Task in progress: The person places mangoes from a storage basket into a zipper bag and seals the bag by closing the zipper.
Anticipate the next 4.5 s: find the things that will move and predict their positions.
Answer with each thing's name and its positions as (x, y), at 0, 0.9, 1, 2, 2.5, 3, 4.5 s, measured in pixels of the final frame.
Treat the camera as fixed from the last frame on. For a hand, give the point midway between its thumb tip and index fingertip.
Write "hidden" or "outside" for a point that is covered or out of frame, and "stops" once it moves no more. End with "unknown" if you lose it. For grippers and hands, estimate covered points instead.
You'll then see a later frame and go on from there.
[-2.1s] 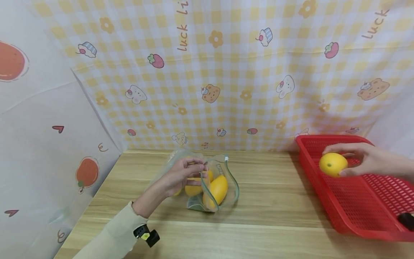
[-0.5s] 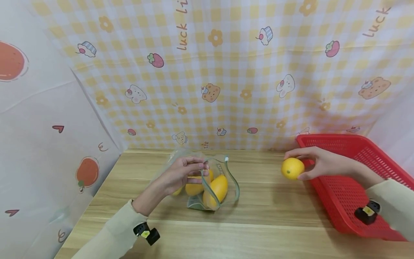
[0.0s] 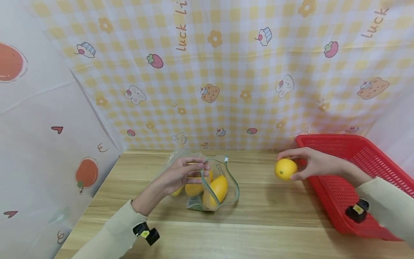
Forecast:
small yellow mango: (286, 169) (271, 170) (270, 170) (247, 172) (236, 175) (231, 177) (215, 175)
right hand: (283, 170) (269, 172) (267, 172) (243, 174) (233, 179) (227, 183) (225, 175)

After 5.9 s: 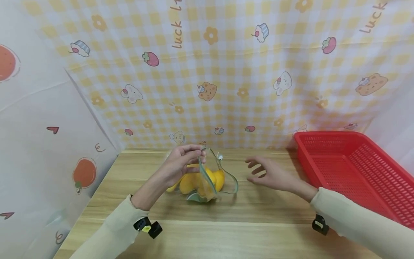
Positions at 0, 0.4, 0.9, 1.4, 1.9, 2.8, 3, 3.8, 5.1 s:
clear zipper bag with green seal: (201, 178) (201, 178) (206, 176) (217, 166) (220, 156) (229, 171) (229, 171) (230, 178) (224, 171)
small yellow mango: (217, 180) (217, 180) (223, 176) (227, 169) (223, 167) (239, 167) (241, 168) (242, 174) (234, 171)
left hand: (201, 152) (201, 153) (196, 151) (192, 142) (188, 125) (217, 124) (218, 128) (209, 143) (196, 140)
right hand: (243, 173) (232, 184) (240, 173) (250, 152) (254, 129) (238, 148) (241, 149) (256, 182) (281, 160)

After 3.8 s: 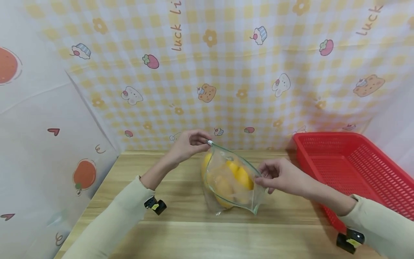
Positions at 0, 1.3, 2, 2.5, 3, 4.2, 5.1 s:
clear zipper bag with green seal: (230, 178) (223, 172) (225, 167) (225, 163) (225, 165) (223, 166) (222, 169)
small yellow mango: (241, 175) (234, 172) (236, 171) (237, 166) stops
left hand: (208, 144) (195, 141) (190, 139) (190, 137) (192, 140) (197, 146) (203, 153)
right hand: (256, 182) (280, 161) (278, 126) (273, 118) (268, 128) (226, 139) (208, 156)

